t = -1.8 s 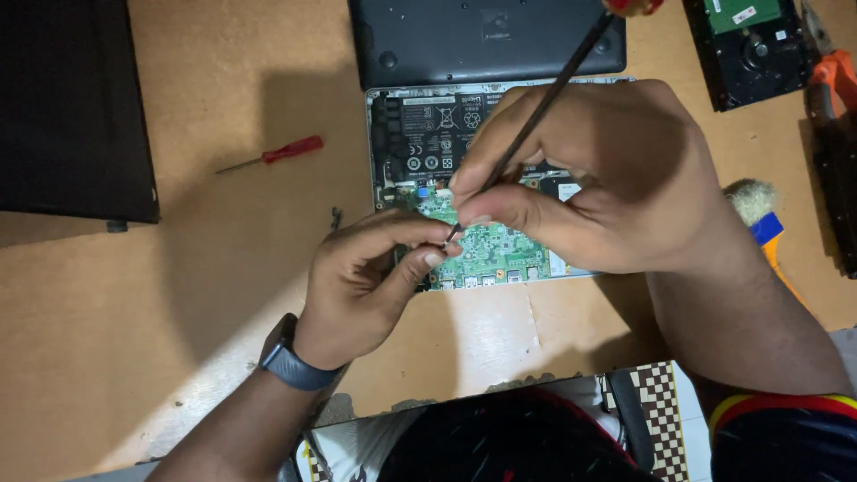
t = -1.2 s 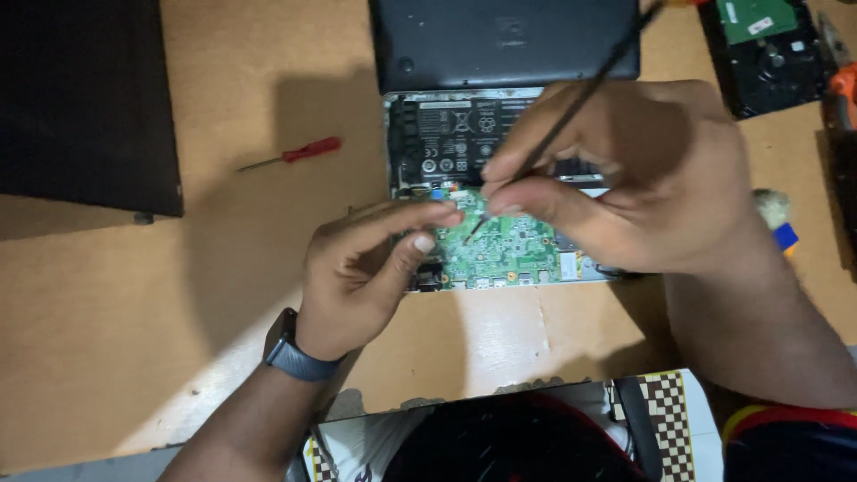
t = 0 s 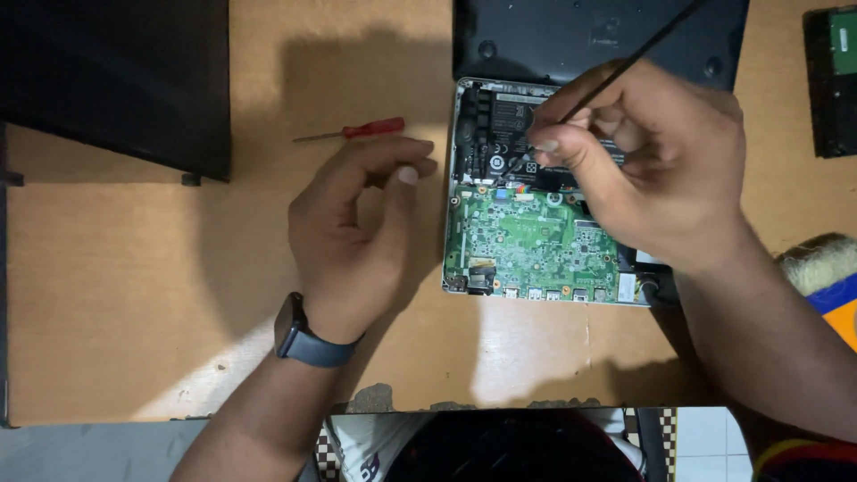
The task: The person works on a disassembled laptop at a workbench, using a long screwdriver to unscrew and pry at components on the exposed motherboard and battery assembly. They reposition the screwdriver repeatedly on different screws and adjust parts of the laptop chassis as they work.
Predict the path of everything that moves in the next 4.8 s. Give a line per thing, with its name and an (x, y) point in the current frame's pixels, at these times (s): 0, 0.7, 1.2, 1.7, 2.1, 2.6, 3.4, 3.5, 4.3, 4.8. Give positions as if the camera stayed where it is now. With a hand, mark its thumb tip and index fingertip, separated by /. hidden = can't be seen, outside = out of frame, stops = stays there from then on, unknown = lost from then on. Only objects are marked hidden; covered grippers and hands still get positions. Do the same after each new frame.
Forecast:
long screwdriver with red handle: (635, 56) (616, 61) (611, 74) (623, 80) (610, 108) (598, 141) (620, 134) (633, 137) (616, 143) (613, 140)
left hand: (400, 171)/(425, 156) (424, 178)/(448, 166) (513, 194)/(513, 163) (524, 191)/(525, 160) (515, 169)/(520, 162) (521, 176)/(536, 172) (515, 173)/(534, 181) (519, 174)/(539, 165) (522, 172)/(543, 179) (525, 181)/(542, 181)
right hand: (547, 135)/(547, 133) (519, 145)/(526, 141) (499, 153)/(550, 150) (513, 145)/(553, 151) (526, 152)/(528, 147) (514, 174)/(523, 157) (531, 176)/(548, 153) (545, 160)/(557, 153) (520, 185)/(566, 146) (525, 171)/(555, 150)

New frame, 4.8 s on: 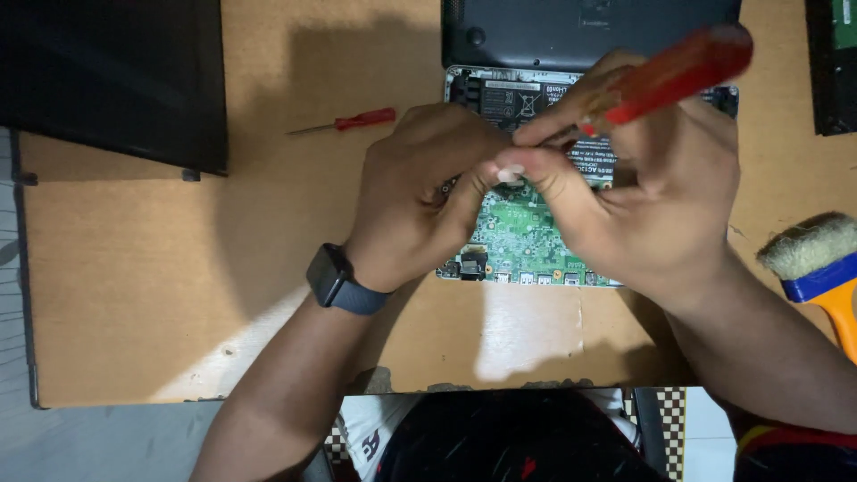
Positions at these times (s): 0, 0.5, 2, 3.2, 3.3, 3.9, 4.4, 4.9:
long screwdriver with red handle: (585, 125) (320, 59) (394, 94) (369, 82) (335, 80) (353, 84) (368, 88) (374, 88)
left hand: (496, 168)/(521, 167) (389, 118)/(386, 112) (402, 149)/(419, 134) (391, 135)/(399, 120) (361, 121)/(368, 106) (355, 120)/(367, 104) (374, 131)/(390, 112) (374, 136)/(394, 117)
right hand: (501, 157)/(531, 136) (522, 177)/(522, 166) (512, 173)/(493, 177) (512, 180)/(510, 187) (506, 176)/(508, 177) (463, 178)/(459, 171) (456, 173)/(453, 170) (469, 173)/(467, 173)

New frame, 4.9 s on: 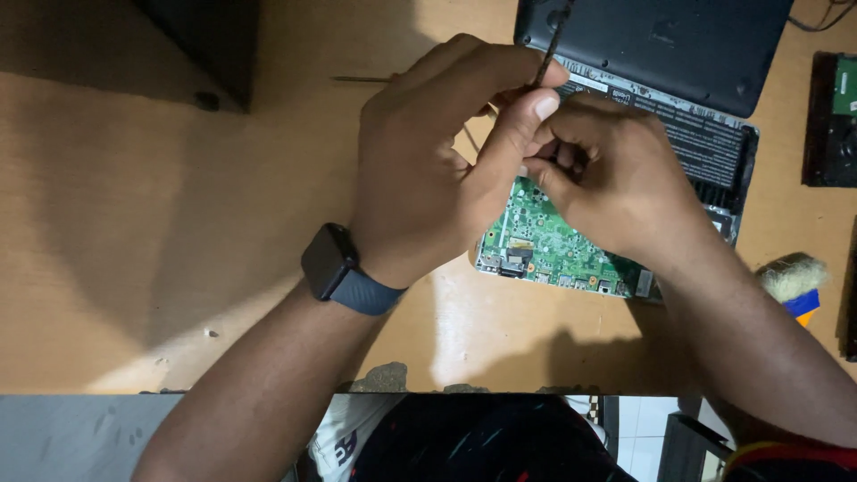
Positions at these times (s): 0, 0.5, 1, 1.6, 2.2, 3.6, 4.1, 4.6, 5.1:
long screwdriver with red handle: (557, 35) (572, 36) (591, 37) (605, 39) (615, 42) (632, 36) (635, 37) (584, 15) (589, 13)
left hand: (540, 94)/(558, 77) (550, 104)/(563, 93) (552, 105)/(564, 108) (556, 114)/(555, 117) (558, 122)/(568, 107) (560, 125)/(565, 110) (560, 128)/(565, 113) (543, 98)/(554, 87) (544, 100)/(554, 87)
right hand: (535, 163)/(537, 163) (536, 161)/(548, 164) (531, 159)/(556, 169) (538, 154)/(573, 180) (541, 154)/(563, 175) (539, 156)/(564, 177) (540, 156)/(566, 177) (536, 167)/(527, 159) (534, 163)/(528, 160)

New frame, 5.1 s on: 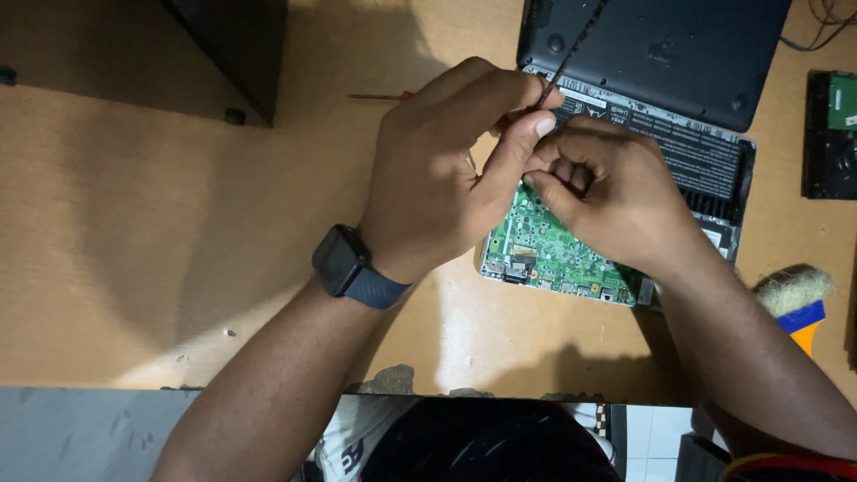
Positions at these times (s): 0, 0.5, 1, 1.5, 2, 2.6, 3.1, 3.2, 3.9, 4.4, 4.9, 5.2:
long screwdriver with red handle: (580, 39) (586, 40) (594, 43) (597, 43) (609, 47) (614, 51) (615, 57) (618, 57) (637, 63) (633, 53) (672, 123) (691, 115)
left hand: (541, 115)/(551, 104) (545, 119)/(553, 107) (544, 120)/(550, 115) (545, 123)/(554, 110) (553, 128)/(556, 115) (554, 132)/(560, 119) (554, 134)/(560, 120) (554, 135)/(560, 119) (556, 135)/(560, 124) (556, 139)/(563, 123) (599, 180)/(601, 198) (579, 158)/(587, 147)
right hand: (536, 175)/(530, 172) (535, 174)/(540, 168) (544, 175)/(552, 184) (537, 178)/(537, 180) (541, 175)/(549, 180) (538, 173)/(557, 194) (546, 174)/(575, 196) (546, 173)/(574, 199) (549, 169)/(563, 194) (550, 171)/(571, 196) (550, 231)/(564, 229) (578, 226)/(572, 230)

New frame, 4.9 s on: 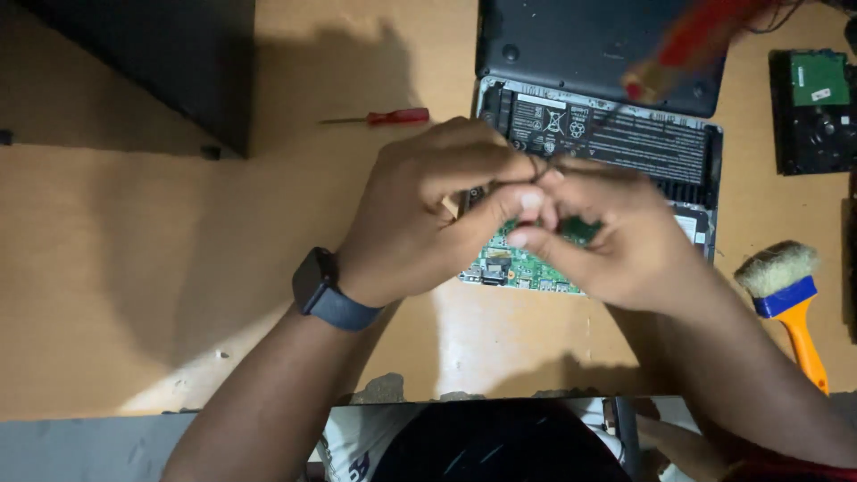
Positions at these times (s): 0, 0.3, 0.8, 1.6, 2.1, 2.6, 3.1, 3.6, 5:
long screwdriver with red handle: (605, 120) (631, 110) (761, 136) (733, 147) (728, 149) (718, 160) (726, 151) (725, 156) (745, 138)
left hand: (539, 180)/(544, 197) (518, 162)/(534, 150) (486, 178)/(487, 183) (483, 171)/(491, 178) (483, 173)/(495, 173) (481, 171)/(499, 172) (472, 188)/(501, 174) (476, 175)/(503, 167) (491, 170)/(492, 178)
right hand: (513, 232)/(527, 228) (539, 225)/(536, 229) (652, 190)/(646, 189) (632, 186)/(628, 184) (635, 182)/(625, 177) (631, 195)/(625, 183) (635, 179)/(625, 180) (632, 184)/(630, 192) (637, 180)/(627, 185)

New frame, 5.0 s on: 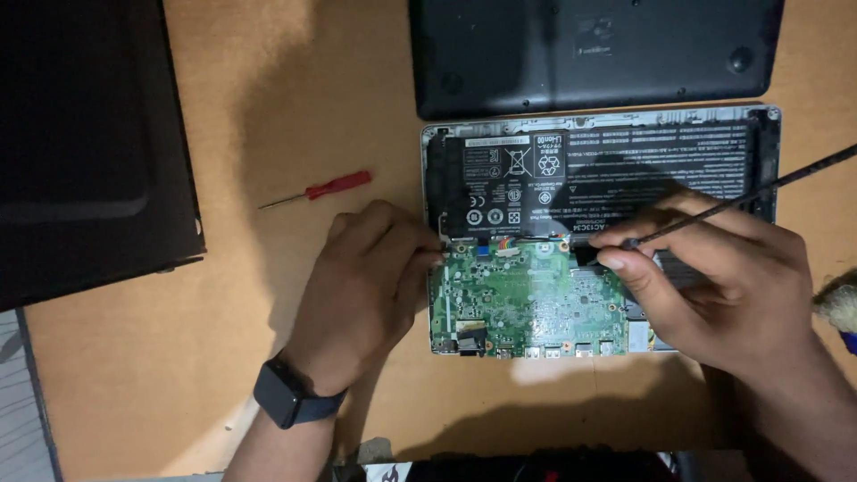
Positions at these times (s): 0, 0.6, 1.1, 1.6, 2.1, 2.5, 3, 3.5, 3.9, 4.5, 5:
long screwdriver with red handle: (763, 189) (748, 193) (735, 196) (746, 196) (749, 195) (751, 192) (758, 176) (753, 177) (754, 177) (752, 179) (742, 181)
left hand: (433, 251)/(439, 255) (419, 265)/(437, 247) (436, 255)/(457, 248) (432, 256)/(453, 245) (433, 253)/(452, 246) (430, 253)/(455, 246) (431, 257)/(445, 250) (436, 260)/(442, 255) (443, 264)/(450, 251) (433, 256)/(451, 250) (436, 258)/(448, 256)
right hand: (607, 253)/(602, 251) (604, 251)/(612, 253) (600, 249)/(605, 251) (602, 253)/(607, 255) (597, 255)/(609, 259) (598, 256)/(601, 252) (599, 252)/(596, 246) (594, 255)/(594, 247) stops

